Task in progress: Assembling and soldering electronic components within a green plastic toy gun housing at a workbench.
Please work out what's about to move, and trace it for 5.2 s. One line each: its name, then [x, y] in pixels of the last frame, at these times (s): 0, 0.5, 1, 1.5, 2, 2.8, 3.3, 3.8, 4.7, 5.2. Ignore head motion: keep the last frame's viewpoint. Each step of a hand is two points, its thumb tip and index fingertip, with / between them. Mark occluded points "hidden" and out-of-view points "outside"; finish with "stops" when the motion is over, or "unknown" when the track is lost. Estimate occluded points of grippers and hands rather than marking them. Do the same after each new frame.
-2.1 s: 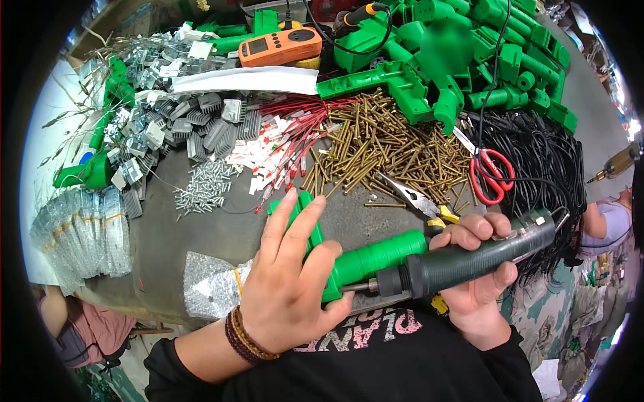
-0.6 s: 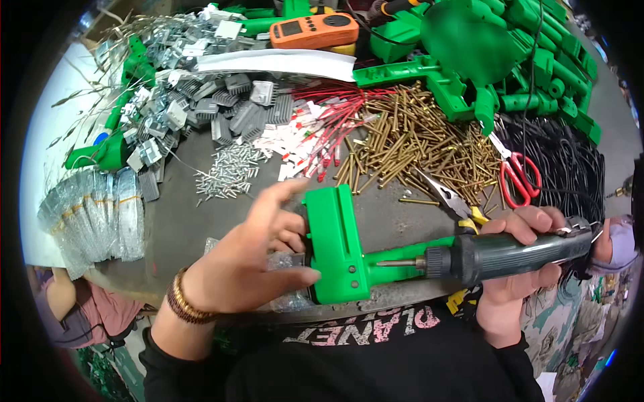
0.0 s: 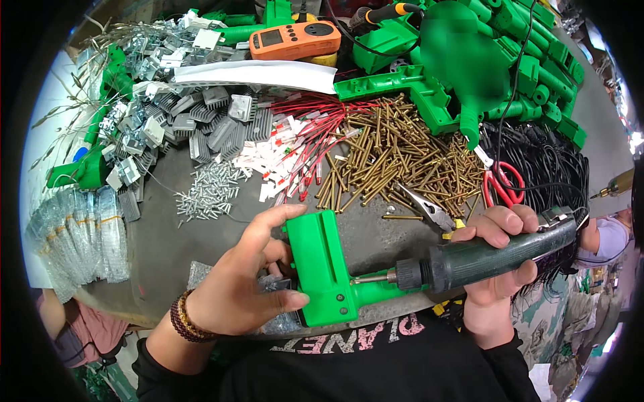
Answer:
green plastic housing with bubble-wrapped metal plate: [326, 283] [324, 280] [330, 280] [331, 280] [332, 281] [329, 274] [322, 283] [335, 314] [335, 314] [323, 278]
dark gray electric screwdriver: [485, 258] [475, 239] [473, 236] [481, 240] [523, 142] [493, 182] stops
white sheet of round green stickers: [257, 75] [257, 75] [257, 75] [257, 75] [257, 75] [257, 75] [259, 76] [284, 163] [286, 261] [162, 151]
left hand: [303, 301]/[296, 208] [311, 332]/[297, 202] [322, 333]/[309, 205] [321, 330]/[309, 202] [256, 238]/[249, 213] [261, 272]/[249, 254] [224, 93]/[221, 85] [375, 284]/[366, 235] [294, 309]/[283, 267] [310, 305]/[293, 250]
right hand: [528, 285]/[536, 217] [520, 259]/[519, 204] [517, 249]/[516, 200] [527, 271]/[535, 206] [525, 167]/[540, 136] [388, 264]/[399, 259] [384, 270]/[390, 264] [380, 268]/[396, 197] [368, 307]/[386, 312] [363, 339]/[354, 339]

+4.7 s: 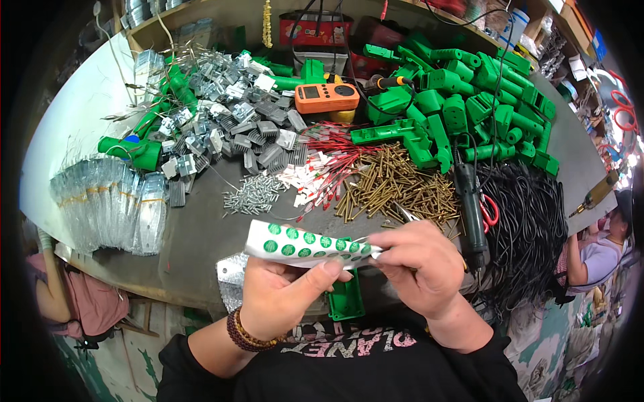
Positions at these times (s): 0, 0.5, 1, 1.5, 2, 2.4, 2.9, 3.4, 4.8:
green plastic housing with bubble-wrapped metal plate: [344, 291] [337, 260] [332, 264] [348, 266] [341, 261] [329, 276] [330, 280] [349, 283] [340, 286]
white sheet of round green stickers: [310, 246] [228, 146] stops
indicator light with red and black wires: hidden hidden hidden hidden [379, 169] [365, 278] [355, 243] [368, 236] [362, 225]
left hand: [323, 256]/[316, 233] [322, 289]/[317, 237] [321, 290]/[319, 252] [338, 285]/[327, 276] [331, 261]/[321, 256] [330, 237]/[312, 247] [332, 235]/[316, 246] [337, 255]/[325, 256] [331, 235]/[316, 247]
right hand: [371, 262]/[383, 258] [363, 325]/[356, 321] [395, 241]/[390, 220] [362, 164]/[362, 161] [361, 184]/[360, 176] [363, 264]/[351, 257] [358, 252]/[353, 243] [349, 268]/[351, 254] [375, 272]/[368, 265]

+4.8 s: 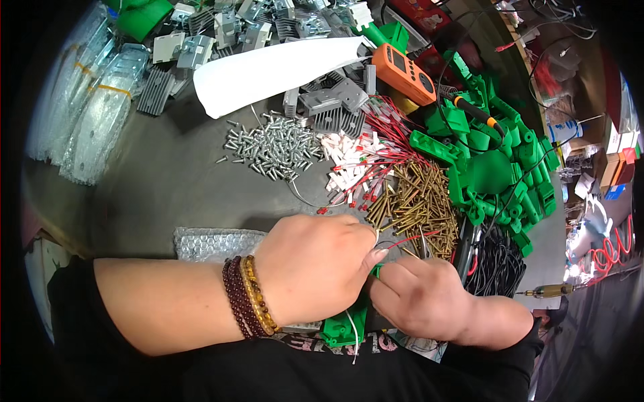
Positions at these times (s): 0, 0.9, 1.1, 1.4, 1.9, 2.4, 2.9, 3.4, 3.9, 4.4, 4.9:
green plastic housing with bubble-wrapped metal plate: [354, 310] [351, 315] [351, 318] [350, 307] [356, 287] [372, 284] [391, 280] stops
indicator light with red and black wires: [394, 244] [404, 238] [402, 240] [397, 232] [377, 263] [380, 273] [370, 263] [359, 257] [362, 263] [372, 262] [372, 265]
left hand: [375, 254]/[347, 259] [385, 256]/[356, 262] [385, 255]/[356, 259] [383, 252]/[349, 255] [361, 258]/[355, 247] [350, 259]/[351, 256] [375, 269]/[368, 263] [194, 330]/[263, 353] [352, 261]/[356, 249] [366, 270]/[376, 257] [366, 273]/[374, 262]
right hand: [389, 300]/[388, 293] [367, 287]/[365, 256] [363, 286]/[358, 251] [365, 284]/[369, 258] [398, 278]/[401, 264] [402, 283]/[414, 282] [377, 296]/[392, 272] [359, 272]/[361, 264] [373, 275]/[370, 263] [371, 281]/[371, 270] [368, 285]/[371, 277]

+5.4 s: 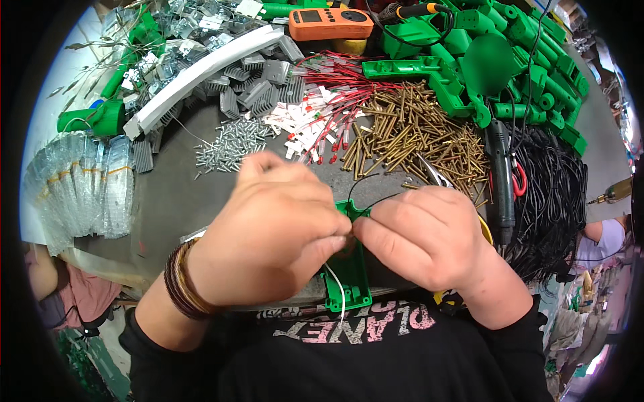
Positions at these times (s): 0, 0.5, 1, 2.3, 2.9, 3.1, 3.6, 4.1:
indicator light with red and black wires: [352, 227] [355, 238] [365, 244] [368, 225] [374, 243] [369, 250] [374, 239] [372, 245]
left hand: [326, 240]/[335, 231] [338, 245]/[342, 234] [347, 258]/[344, 240] [358, 232]/[351, 225] [357, 253]/[351, 240] [352, 260]/[346, 249] [354, 250]/[346, 236] [359, 248]/[336, 242]
right hand: [378, 236]/[367, 223] [375, 248]/[383, 242] [380, 249]/[386, 243] [426, 155]/[425, 137] [384, 240]/[382, 228] [379, 251]/[378, 238] [385, 245]/[385, 233] [382, 250]/[386, 238]

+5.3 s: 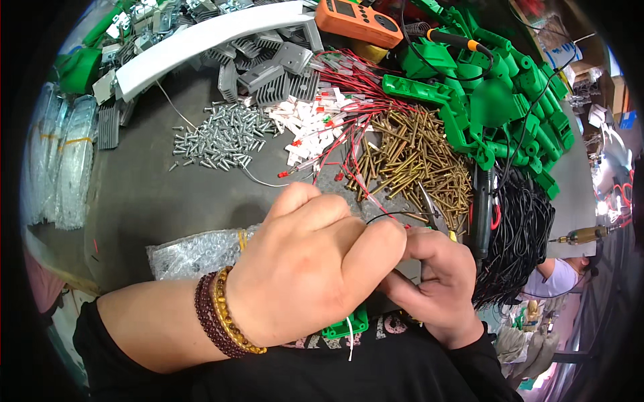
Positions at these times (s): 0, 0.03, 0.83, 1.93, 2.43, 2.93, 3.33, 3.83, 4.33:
indicator light with red and black wires: hidden hidden [372, 254] [374, 252] [372, 282] [380, 288] [380, 284] [389, 288] [385, 284]
left hand: [361, 279]/[374, 249] [361, 278]/[378, 244] [340, 259]/[340, 248] [319, 292]/[342, 269] [346, 308]/[365, 299] [355, 299]/[363, 290] [354, 297]/[369, 292] [355, 297]/[358, 298] [354, 289]/[354, 299]
right hand: [383, 271]/[395, 257] [378, 270]/[390, 257] [374, 264]/[392, 253] [398, 282]/[410, 278] [385, 314]/[384, 305] [385, 291]/[396, 283] [383, 288]/[392, 282] [384, 293]/[392, 290] [428, 271]/[426, 270]

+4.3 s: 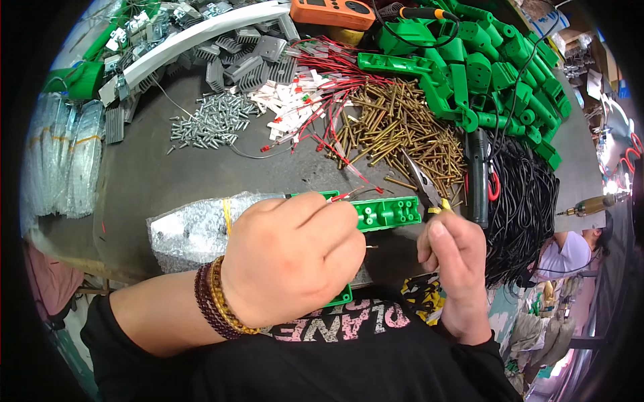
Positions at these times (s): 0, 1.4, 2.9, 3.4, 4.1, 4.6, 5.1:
green plastic housing with bubble-wrapped metal plate: [352, 211] [338, 228] [322, 228] stops
indicator light with red and black wires: [364, 244] [329, 215] stops
black power cord: hidden [554, 177] [474, 205] [473, 206] [479, 216] [479, 218] [473, 222]
small white insulating sleeve: hidden hidden hidden hidden [352, 296] [361, 300] [365, 308]
left hand: [335, 251]/[331, 257] [348, 314]/[361, 286] [323, 102]/[316, 97] [329, 98]/[329, 92] [343, 302]/[346, 284] [347, 306]/[348, 288] [347, 315]/[348, 305]
right hand: [416, 236]/[415, 236] [549, 181]/[549, 180] [380, 285]/[384, 274] [383, 278]/[382, 265] [385, 312]/[378, 300] [380, 317]/[378, 305] [379, 317]/[376, 306]

